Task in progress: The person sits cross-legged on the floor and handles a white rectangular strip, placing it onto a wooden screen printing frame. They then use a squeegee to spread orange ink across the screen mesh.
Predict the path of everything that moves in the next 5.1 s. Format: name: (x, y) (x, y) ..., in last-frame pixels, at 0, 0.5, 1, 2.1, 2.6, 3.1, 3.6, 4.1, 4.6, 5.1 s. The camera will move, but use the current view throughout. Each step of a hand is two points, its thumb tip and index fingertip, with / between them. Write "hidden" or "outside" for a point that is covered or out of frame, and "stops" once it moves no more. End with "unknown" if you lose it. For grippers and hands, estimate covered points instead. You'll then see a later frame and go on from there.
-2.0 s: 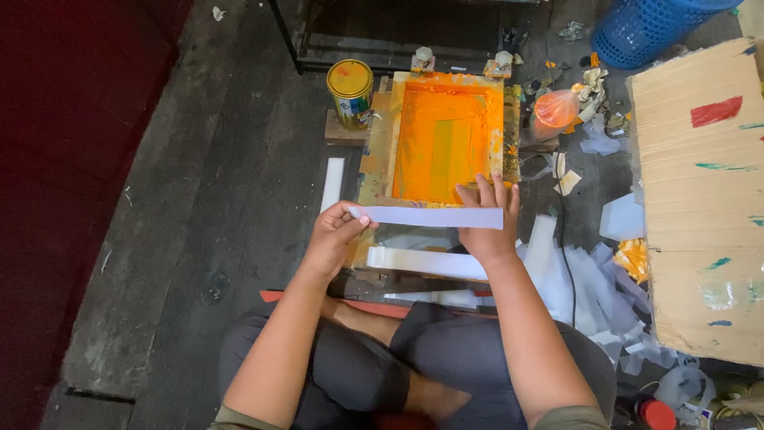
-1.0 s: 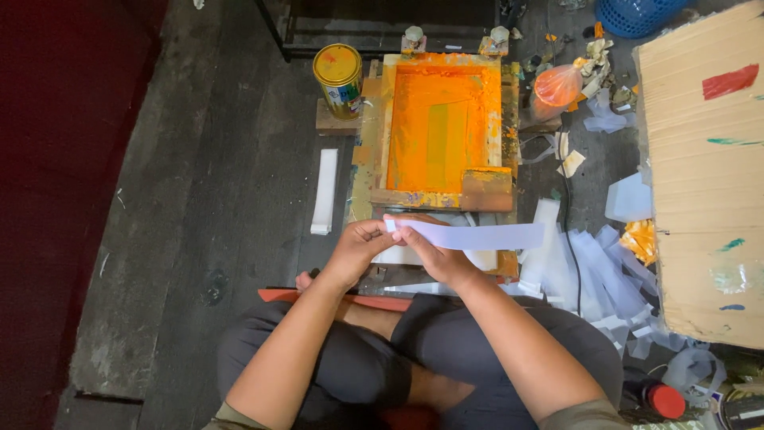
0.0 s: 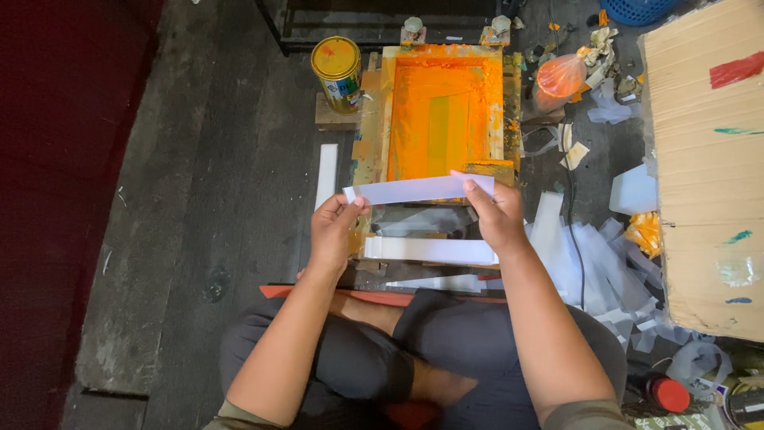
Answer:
translucent white strip with folded end: (419, 189) (419, 179) (427, 185) (454, 222) (465, 230) (466, 224) (398, 189) (387, 185) (389, 184) (383, 185)
left hand: (359, 200)/(362, 200) (355, 187)/(347, 178) (357, 192)/(367, 185) (400, 215)/(384, 208) (417, 230)/(399, 219) (401, 213)/(384, 208) (340, 187)/(329, 176) (328, 182)/(320, 174) (330, 180)/(323, 171) (340, 186)/(361, 168)
right hand: (463, 182)/(453, 181) (479, 180)/(483, 166) (492, 180)/(492, 184) (415, 233)/(409, 189) (418, 218)/(400, 206) (433, 210)/(416, 201) (446, 197)/(431, 192) (448, 192)/(448, 180) stops

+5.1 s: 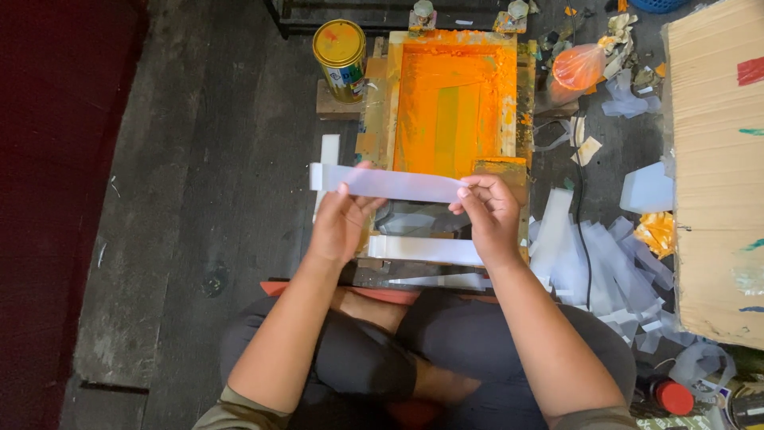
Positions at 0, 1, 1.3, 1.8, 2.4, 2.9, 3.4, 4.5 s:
translucent white strip with folded end: (389, 184) (370, 219) (375, 211) (417, 187) (423, 181) (426, 182) (432, 178) (454, 197)
left hand: (344, 185)/(366, 165) (417, 213)/(419, 211) (402, 214)/(392, 216) (371, 188)/(379, 189) (361, 181)/(357, 174) (360, 185)/(360, 181) (354, 197)/(361, 173) (382, 197)/(379, 183)
right hand: (463, 190)/(463, 180) (423, 218)/(421, 210) (449, 203)/(448, 193) (493, 184)/(491, 175) (494, 182)/(493, 176) (506, 188)/(503, 184) (493, 181)/(505, 175) (469, 205)/(454, 165)

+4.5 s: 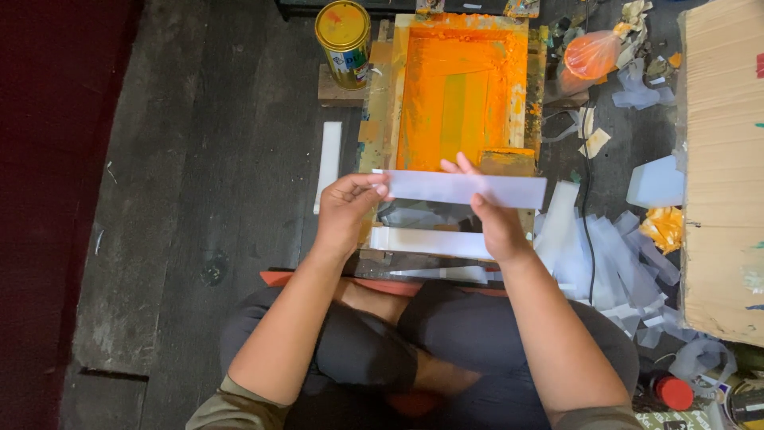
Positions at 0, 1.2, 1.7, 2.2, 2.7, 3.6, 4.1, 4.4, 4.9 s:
translucent white strip with folded end: (461, 189) (500, 225) (483, 217) (438, 197) (405, 184) (407, 177) (362, 208) (365, 215) (385, 201)
left hand: (386, 187)/(383, 173) (423, 220)/(428, 207) (409, 199)/(413, 197) (357, 169)/(371, 187) (331, 163)/(336, 176) (335, 168)/(346, 147) (416, 210)/(424, 182) (425, 217)/(433, 212) (409, 200)/(385, 204)
right hand: (476, 197)/(461, 156) (437, 216)/(420, 192) (447, 207)/(429, 188) (460, 200)/(443, 183) (464, 194)/(450, 182) (484, 182)/(476, 169) (435, 210)/(429, 196) (420, 217)/(417, 204) (460, 197)/(455, 183)

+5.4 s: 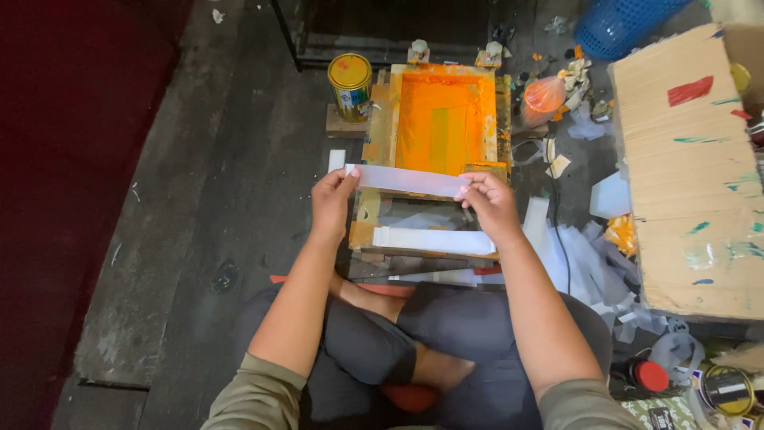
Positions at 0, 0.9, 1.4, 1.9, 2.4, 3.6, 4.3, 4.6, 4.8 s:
translucent white strip with folded end: (407, 180) (327, 154) (338, 183) (338, 184) (334, 187) (335, 188) (335, 187) (336, 184) (337, 180)
left hand: (358, 170)/(360, 172) (306, 193)/(300, 187) (329, 216)/(337, 212) (331, 216)/(336, 210) (341, 226)/(342, 205) (346, 234)/(340, 218) (351, 225)/(344, 201) (355, 211)/(340, 193) (347, 202)/(328, 177)
right hand: (463, 188)/(462, 176) (347, 117)/(342, 108) (335, 149)/(335, 149) (339, 153)/(340, 150) (338, 169)/(333, 155) (340, 173)/(333, 159) (333, 171)/(329, 153) (306, 167)/(301, 140) (312, 185)/(298, 160)

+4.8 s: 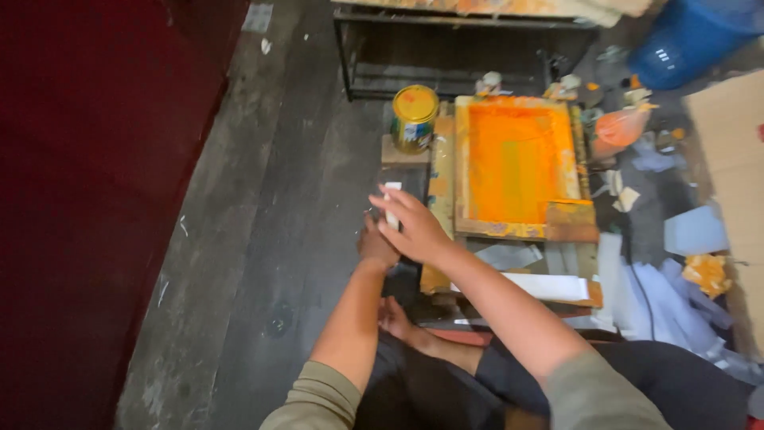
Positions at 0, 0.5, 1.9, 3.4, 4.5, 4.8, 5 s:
translucent white strip with folded end: hidden (507, 286) (507, 286) (513, 285) (520, 282) (520, 277) (519, 274)
left hand: (404, 238)/(382, 211) (440, 232)/(415, 199) (481, 296)/(473, 271) (490, 296)/(478, 271) (496, 290)/(483, 267) (493, 286)/(481, 262) (493, 283)/(481, 260)
right hand: (383, 226)/(370, 199) (564, 289)/(558, 250) (545, 297)/(534, 282) (552, 301)/(543, 279) (558, 300)/(548, 277) (556, 291)/(547, 267) (556, 288)/(547, 262)

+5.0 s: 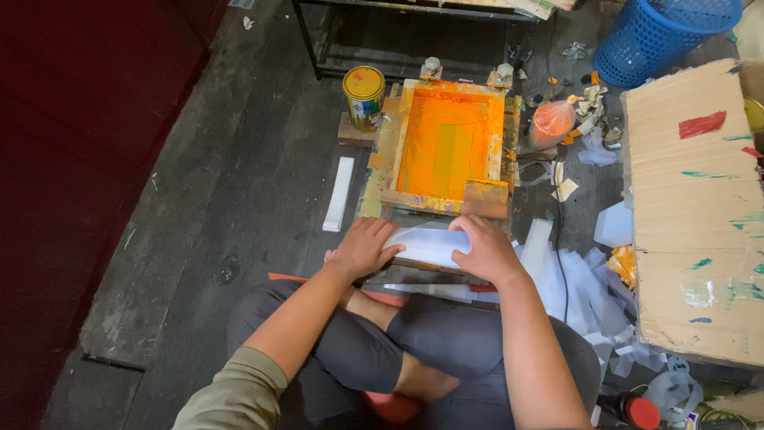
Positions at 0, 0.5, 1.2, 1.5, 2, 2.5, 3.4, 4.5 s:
translucent white strip with folded end: (426, 240) (435, 213) (421, 205) (434, 203) (461, 240) (460, 247) (432, 218) (406, 206)
left hand: (405, 247)/(398, 227) (395, 212)/(390, 192) (370, 193)/(380, 188) (380, 200)/(392, 199) (416, 225)/(422, 232) (434, 246)/(441, 250) (379, 201)/(385, 208) (351, 191)/(361, 195)
right hand: (454, 254)/(451, 231) (460, 234)/(469, 204) (461, 229)/(458, 191) (471, 230)/(458, 195) (442, 235)/(439, 199) (433, 244)/(418, 219) (470, 223)/(448, 213) (461, 218)/(460, 208)

